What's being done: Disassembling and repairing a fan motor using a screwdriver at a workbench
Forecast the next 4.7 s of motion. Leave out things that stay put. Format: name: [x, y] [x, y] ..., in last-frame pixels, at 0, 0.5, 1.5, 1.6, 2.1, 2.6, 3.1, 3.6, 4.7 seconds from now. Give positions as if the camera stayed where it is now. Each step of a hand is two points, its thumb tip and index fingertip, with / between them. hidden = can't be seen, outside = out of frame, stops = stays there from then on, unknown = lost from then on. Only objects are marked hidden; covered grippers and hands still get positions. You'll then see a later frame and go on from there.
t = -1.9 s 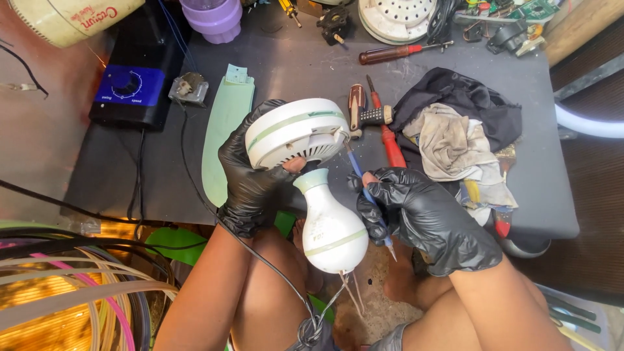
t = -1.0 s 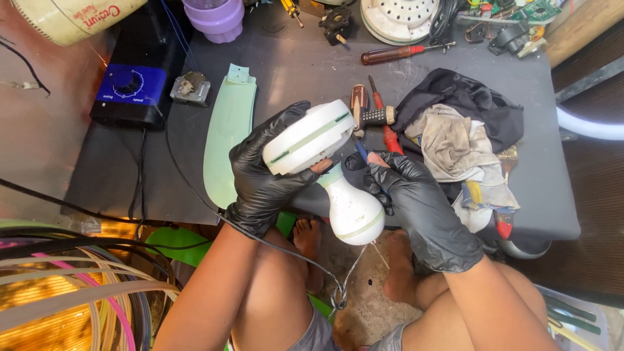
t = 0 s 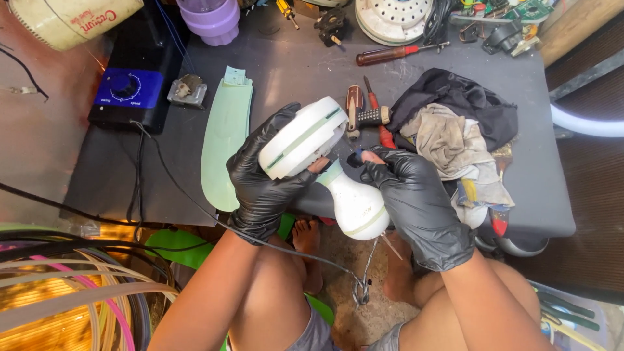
white fan motor assembly with cord: [327, 169] [297, 164] [348, 175] [357, 165] [343, 159] [325, 155] [336, 156] [344, 159] [338, 138]
thin blue-handled tool: [361, 158] [378, 142] hidden hidden hidden [403, 105] [382, 99] [384, 135] [350, 152]
left hand: [327, 158]/[290, 115] [285, 136]/[283, 120] [346, 138]/[334, 107] [342, 131]/[326, 90] [349, 123]/[338, 101] [325, 117]/[314, 109] [326, 124]/[319, 113] [336, 130]/[321, 111] [339, 128]/[313, 103]
right hand: [363, 156]/[352, 154] [380, 145]/[374, 147] [372, 127]/[375, 120] [378, 122]/[380, 118] [376, 106]/[374, 108] [405, 104]/[405, 93] [388, 117]/[387, 89] [402, 141]/[401, 129] [359, 158]/[374, 128]

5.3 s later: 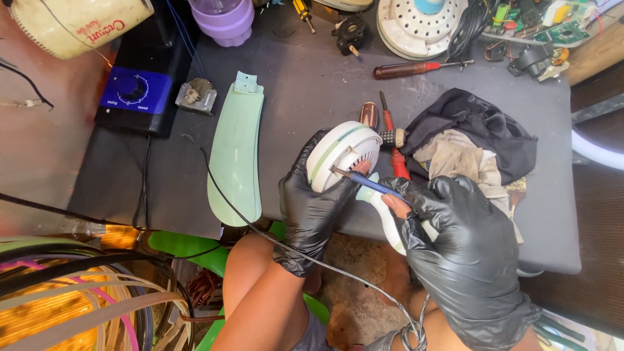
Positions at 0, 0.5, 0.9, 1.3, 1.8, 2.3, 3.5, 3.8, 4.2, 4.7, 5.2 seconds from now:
white fan motor assembly with cord: [360, 178] [359, 175] [358, 176] [357, 173] [354, 174] [353, 174] [350, 213] [330, 202] [324, 176] [357, 170] [349, 176]
thin blue-handled tool: [380, 190] [369, 192] [368, 196] [370, 190] [369, 189] [373, 192] [442, 159] [428, 157] [407, 161] [396, 150] [387, 141]
left hand: [365, 165]/[340, 137] [363, 164]/[334, 133] [362, 165]/[334, 135] [367, 163]/[327, 127] [359, 160]/[328, 129] [355, 162]/[319, 130] [353, 175]/[355, 155] [342, 165]/[350, 151] [330, 162]/[344, 150] [334, 150]/[328, 139] [323, 148]/[316, 133]
right hand: [389, 200]/[425, 200] [384, 200]/[399, 199] [390, 210]/[378, 184] [394, 207]/[387, 180] [370, 196]/[375, 174] [367, 190]/[380, 171] [447, 166]/[449, 148] [443, 168]/[435, 156] [398, 178]/[387, 161] [382, 167]/[379, 152] [387, 152]/[386, 148]

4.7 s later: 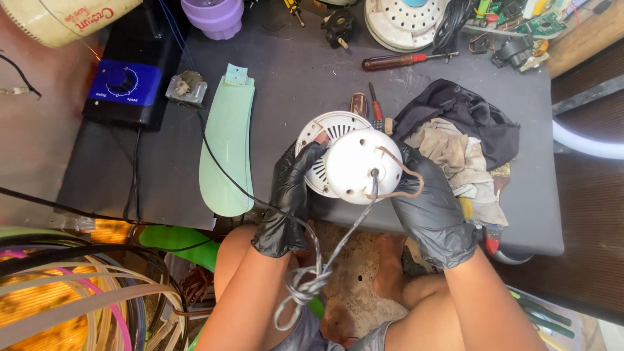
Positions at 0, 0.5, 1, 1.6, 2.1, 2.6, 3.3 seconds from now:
white fan motor assembly with cord: [349, 162] [341, 168] [311, 143] [322, 147] [326, 152] [338, 155] [337, 154]
thin blue-handled tool: [387, 142] [378, 135] [403, 169] [368, 196] [363, 205] [336, 188] [347, 197]
left hand: [326, 142]/[321, 132] [315, 141]/[308, 127] [283, 160]/[285, 143] [287, 140]/[290, 130] [292, 139]/[291, 127] [313, 136]/[294, 125] [307, 143]/[285, 124]
right hand: [373, 158]/[370, 145] [378, 145]/[377, 141] [415, 180]/[411, 169] [379, 210]/[369, 194] [374, 217]/[375, 215] [364, 218]/[371, 207] [344, 199]/[371, 170]

